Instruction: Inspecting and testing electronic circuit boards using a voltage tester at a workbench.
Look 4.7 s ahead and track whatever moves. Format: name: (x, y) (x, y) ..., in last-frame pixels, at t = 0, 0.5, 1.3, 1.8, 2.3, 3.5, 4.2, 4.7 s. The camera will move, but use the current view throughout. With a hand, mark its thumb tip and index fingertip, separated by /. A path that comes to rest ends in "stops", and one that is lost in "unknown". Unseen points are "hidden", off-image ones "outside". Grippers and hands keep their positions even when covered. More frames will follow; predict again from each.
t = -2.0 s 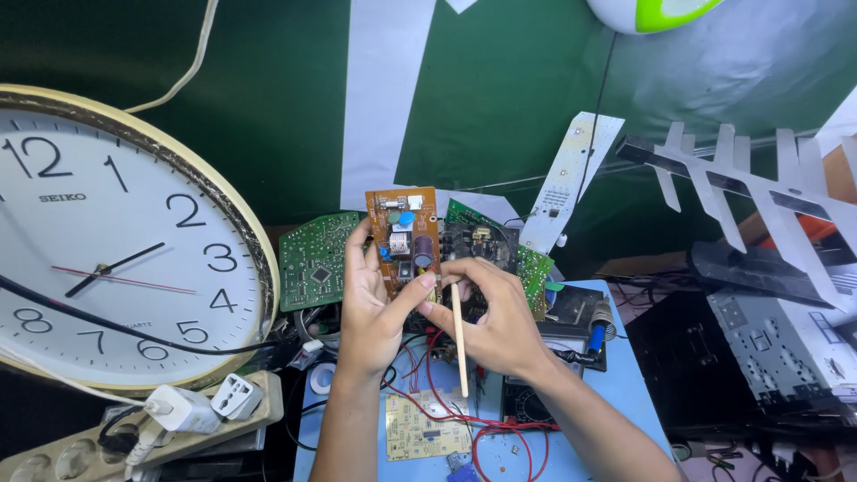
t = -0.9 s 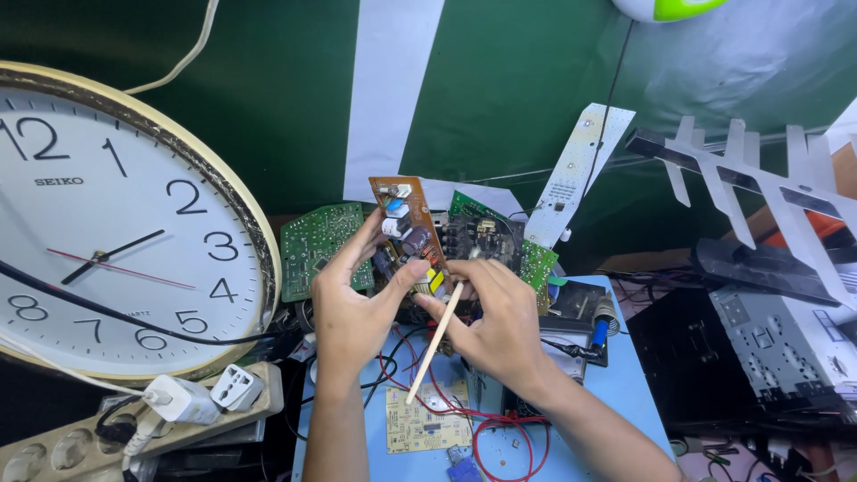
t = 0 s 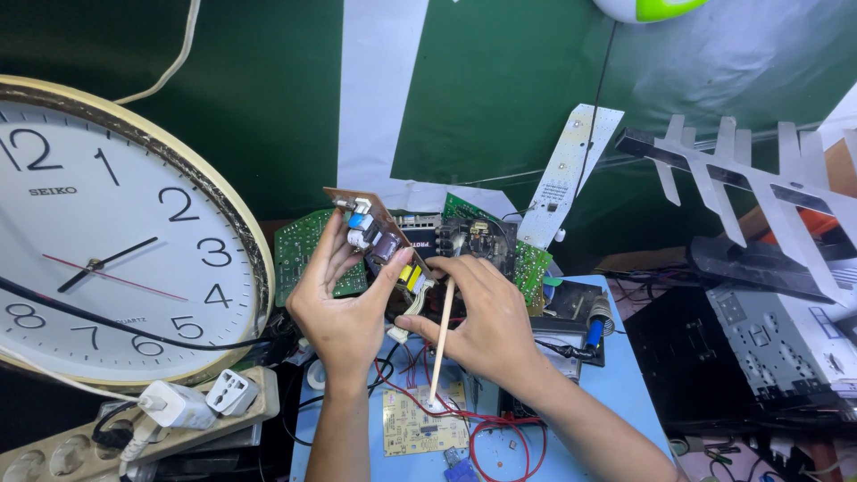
brown and green circuit board with ribbon connector: (383, 245) (369, 247) (363, 250) (385, 250) (379, 246) (394, 235) (436, 260) (458, 331)
wooden-handled brush: (445, 325) (443, 325) (444, 323) (481, 314) (472, 273) (529, 251) (580, 244) (547, 264)
left hand: (415, 252)/(338, 210) (392, 255)/(326, 214) (385, 262)/(320, 218) (408, 272)/(337, 212) (407, 260)/(323, 212) (378, 248)/(346, 217) (469, 295)/(477, 287) (460, 322)/(455, 299)
right hand: (401, 318)/(431, 262) (422, 309)/(428, 286) (426, 301)/(426, 303) (450, 279)/(440, 256) (427, 325)/(439, 310) (437, 304)/(470, 290) (482, 290)/(520, 283) (472, 306)/(475, 329)

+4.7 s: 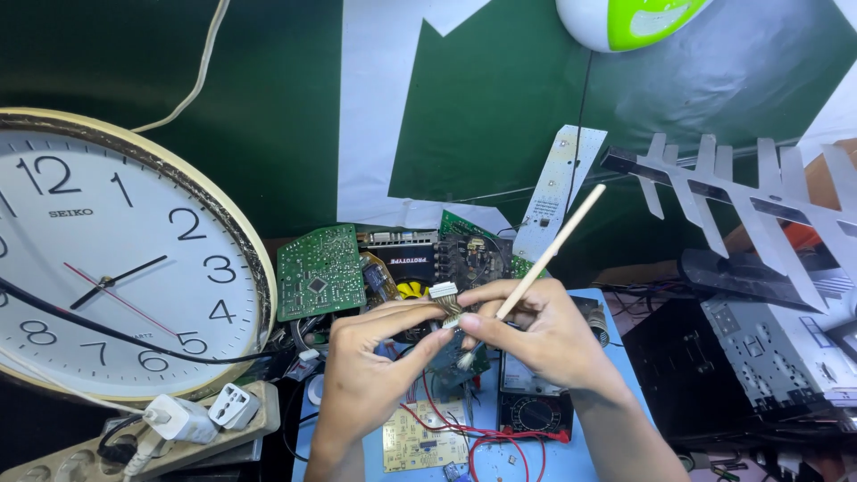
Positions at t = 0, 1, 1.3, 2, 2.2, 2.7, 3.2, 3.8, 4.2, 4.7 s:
brown and green circuit board with ribbon connector: (449, 341) (408, 352) (416, 354) (403, 358) (399, 358) (396, 362) (391, 355) (385, 358) (396, 356) (418, 370)
wooden-handled brush: (532, 276) (476, 271) (467, 277) (424, 346) (386, 408) stops
clear voltage tester screwdriver: hidden hidden hidden hidden hidden hidden hidden (448, 379) (458, 297) (444, 263)
left hand: (451, 333)/(446, 310) (403, 296)/(405, 301) (415, 311)/(416, 306) (402, 304)/(408, 303) (399, 306)/(404, 302) (398, 308)/(403, 302) (389, 307)/(396, 297) (387, 296)/(408, 307) (404, 329)/(418, 304) (419, 327)/(429, 305)
right hand: (461, 317)/(465, 339) (423, 314)/(433, 322) (416, 318)/(428, 328) (448, 329)/(446, 322) (463, 363)/(462, 363) (460, 382)/(456, 381) (451, 382)/(442, 365) (452, 392)/(438, 336) (457, 308)/(450, 274) (436, 269)/(433, 257)

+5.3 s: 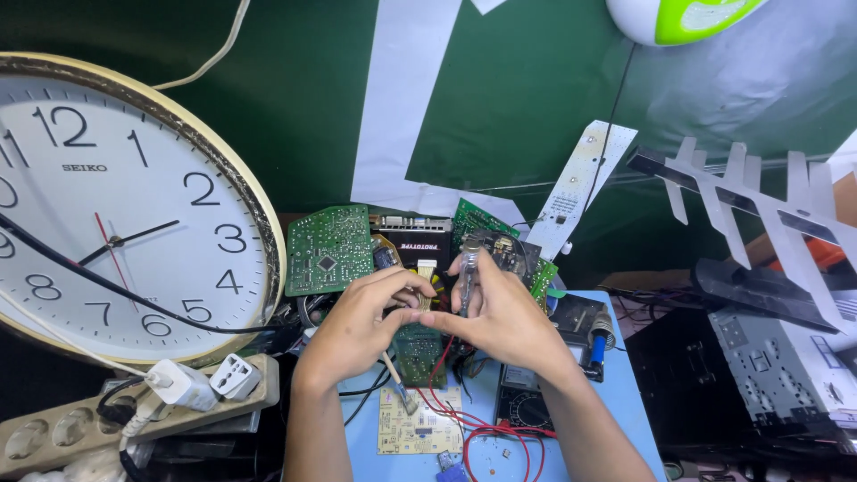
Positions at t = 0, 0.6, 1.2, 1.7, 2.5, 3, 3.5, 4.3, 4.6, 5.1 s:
brown and green circuit board with ribbon connector: (420, 352) (427, 288) (422, 288) (420, 309) (438, 306) (433, 300) (441, 305) (438, 315) (435, 317) (432, 310)
clear voltage tester screwdriver: (467, 278) (480, 258) (469, 259) (475, 254) (482, 233) (486, 221) (496, 220) (491, 226) stops
left hand: (417, 312)/(436, 296) (414, 257)/(423, 233) (407, 271)/(399, 252) (404, 269)/(411, 247) (420, 272)/(413, 262) (425, 259)/(422, 253) (430, 267)/(428, 252) (424, 284)/(412, 259) (418, 296)/(418, 278) (430, 297)/(403, 268)
right hand: (428, 323)/(448, 279) (450, 260)/(462, 271) (442, 255)/(453, 263) (438, 251)/(466, 222) (472, 246)/(485, 208) (476, 228)/(483, 201) (484, 231)/(505, 204) (474, 248)/(493, 222) (463, 241)/(485, 213) (470, 236)/(490, 207)

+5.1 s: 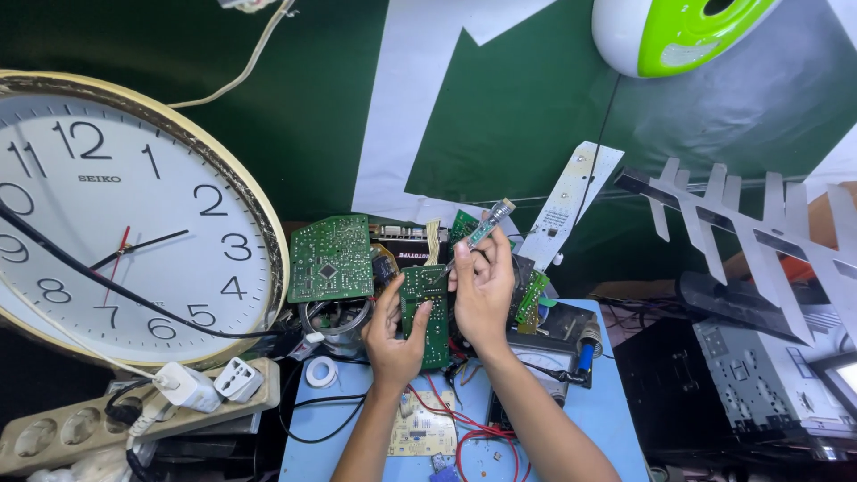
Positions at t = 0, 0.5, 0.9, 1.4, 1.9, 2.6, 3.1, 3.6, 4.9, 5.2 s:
brown and green circuit board with ribbon connector: (427, 316) (426, 316) (427, 308) (433, 307) (418, 317) (411, 324) (409, 323) (402, 324) stops
clear voltage tester screwdriver: (481, 233) (474, 233) (478, 228) (479, 222) (461, 226) (460, 237) (461, 231) (451, 228) stops
left hand: (425, 304)/(400, 275) (425, 302)/(401, 272) (425, 290)/(406, 258) (436, 287)/(431, 241) (422, 296)/(432, 259) (415, 306)/(420, 260) (413, 301)/(414, 286) (400, 300)/(400, 283) (404, 302)/(404, 283) (408, 302)/(410, 281)
right hand: (464, 247)/(484, 220) (457, 250)/(478, 224) (462, 245)/(486, 218) (468, 238)/(489, 212) (451, 245)/(462, 226) (441, 252)/(452, 225) (441, 249)/(446, 228) (429, 247)/(444, 234) (445, 245)/(443, 217) (442, 246)/(440, 219)

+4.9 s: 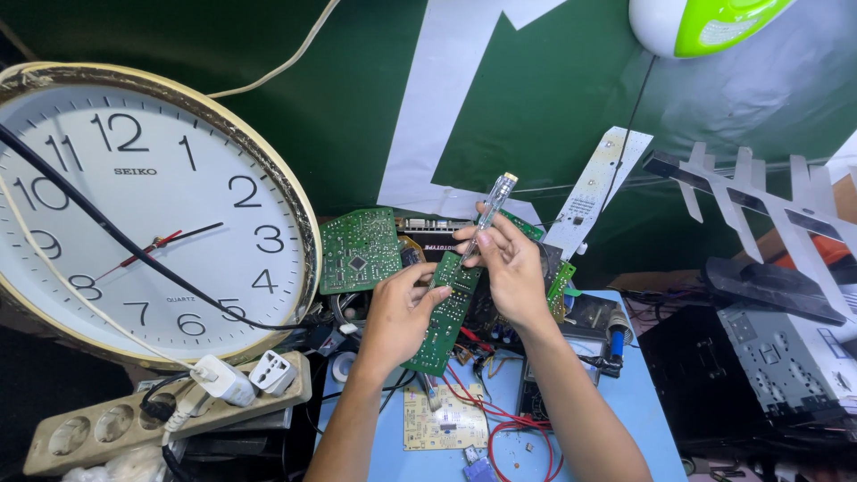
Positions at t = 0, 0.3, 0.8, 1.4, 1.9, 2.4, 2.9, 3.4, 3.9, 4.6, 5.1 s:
brown and green circuit board with ribbon connector: (445, 313) (444, 315) (443, 317) (443, 316) (435, 305) (429, 303) (430, 303) (434, 305) (433, 306) (438, 305) (450, 333)
clear voltage tester screwdriver: (489, 214) (487, 215) (487, 216) (490, 215) (462, 252) (461, 247) (448, 259) (453, 255) (450, 280) (468, 239) (470, 259)
left hand: (443, 289)/(440, 271) (447, 288)/(446, 268) (447, 292)/(446, 269) (444, 290)/(443, 270) (433, 274)/(426, 261) (428, 269)/(416, 256) (423, 270)/(419, 256) (426, 272)/(413, 260) (425, 274)/(415, 263) (433, 278)/(424, 263) (448, 322)/(445, 310)
right hand: (482, 230)/(477, 204) (479, 232)/(475, 206) (479, 232)/(476, 208) (481, 232)/(479, 209) (459, 277)/(446, 255) (456, 271)/(444, 248) (439, 282)/(434, 268) (445, 277)/(440, 261) (439, 296)/(431, 279) (461, 257)/(455, 228) (482, 276)/(487, 235)

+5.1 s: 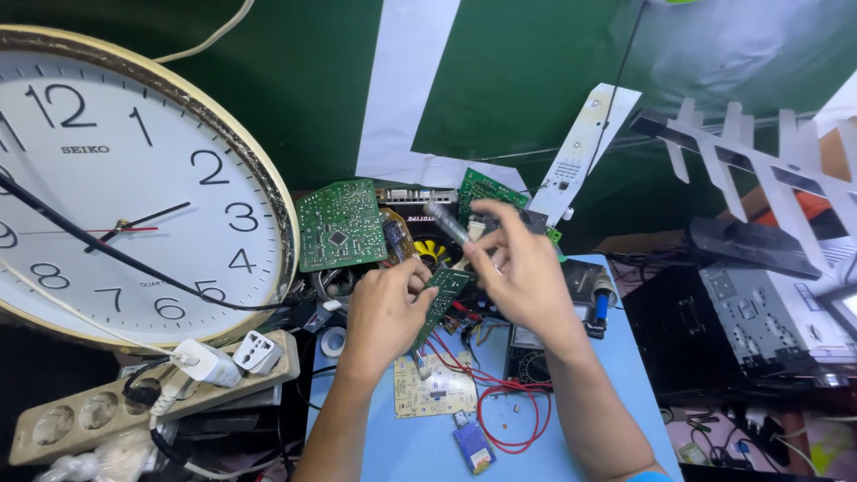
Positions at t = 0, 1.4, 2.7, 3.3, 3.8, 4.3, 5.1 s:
brown and green circuit board with ribbon connector: (437, 305) (429, 327) stops
clear voltage tester screwdriver: (454, 230) (464, 225) (488, 189) (448, 211) (449, 238) (441, 265) (460, 213)
left hand: (434, 295)/(431, 283) (411, 313)/(400, 306) stops
right hand: (467, 247)/(471, 205) (469, 259)/(476, 230) (479, 222)/(487, 210) (440, 239)/(451, 227) (438, 254)/(443, 242) (450, 260)/(443, 258) (441, 203)/(437, 200)

